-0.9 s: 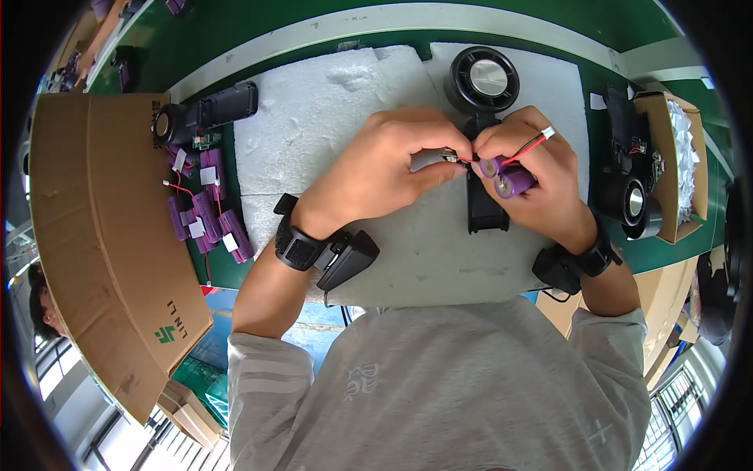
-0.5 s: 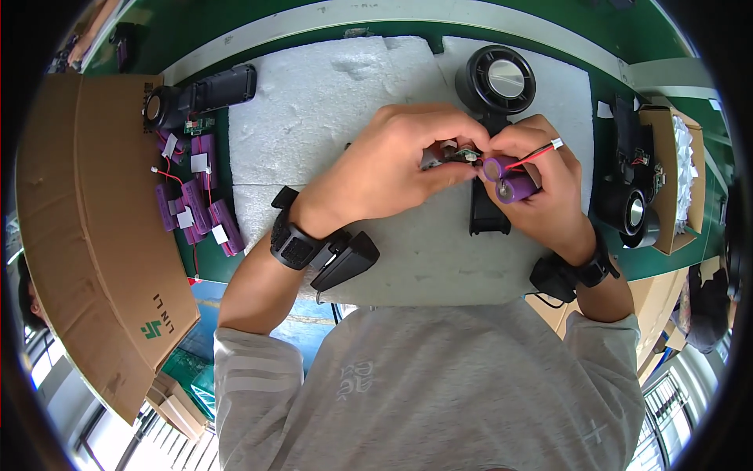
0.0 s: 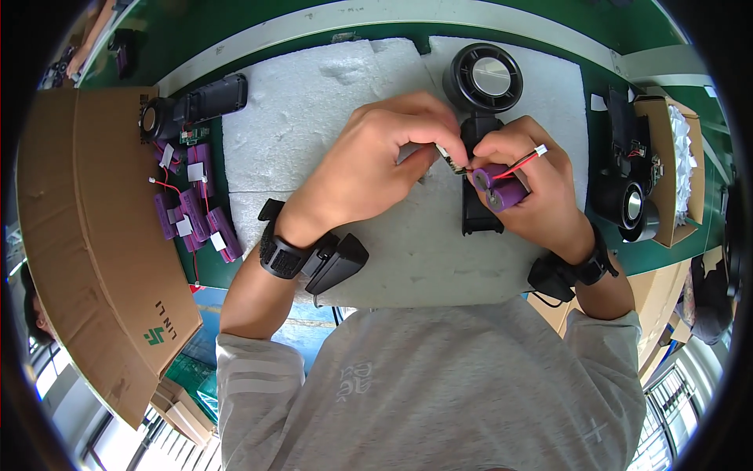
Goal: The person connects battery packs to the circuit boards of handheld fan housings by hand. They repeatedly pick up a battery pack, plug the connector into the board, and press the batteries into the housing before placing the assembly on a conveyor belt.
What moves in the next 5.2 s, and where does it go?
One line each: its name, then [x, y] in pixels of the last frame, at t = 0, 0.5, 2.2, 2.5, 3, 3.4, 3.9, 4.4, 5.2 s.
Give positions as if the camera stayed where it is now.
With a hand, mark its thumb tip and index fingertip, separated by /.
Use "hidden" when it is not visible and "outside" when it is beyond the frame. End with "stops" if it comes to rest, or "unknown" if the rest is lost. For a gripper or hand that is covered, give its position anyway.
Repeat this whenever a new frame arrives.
purple battery pack with red wire: [500, 188] [502, 189] hidden [529, 195] [524, 186] [523, 186] [523, 187] [522, 181] [524, 173]
small green circuit board: [448, 159] [450, 156] [442, 144] [450, 157] [449, 145] [455, 141] [463, 134] [471, 139] [483, 145]
left hand: [428, 157]/[463, 147] [443, 176]/[466, 165] [451, 175]/[460, 161] [459, 176]/[466, 159] [453, 163]/[474, 134] [450, 166]/[472, 126] [451, 161]/[466, 127] [451, 163]/[473, 127] [443, 157]/[469, 132]
right hand: [475, 175]/[477, 151] [470, 184]/[478, 165] [483, 172]/[486, 168] [492, 178]/[495, 173] [484, 167]/[485, 160] [483, 169]/[484, 164] [484, 169]/[484, 164] [493, 165]/[492, 150] [478, 158]/[488, 119]

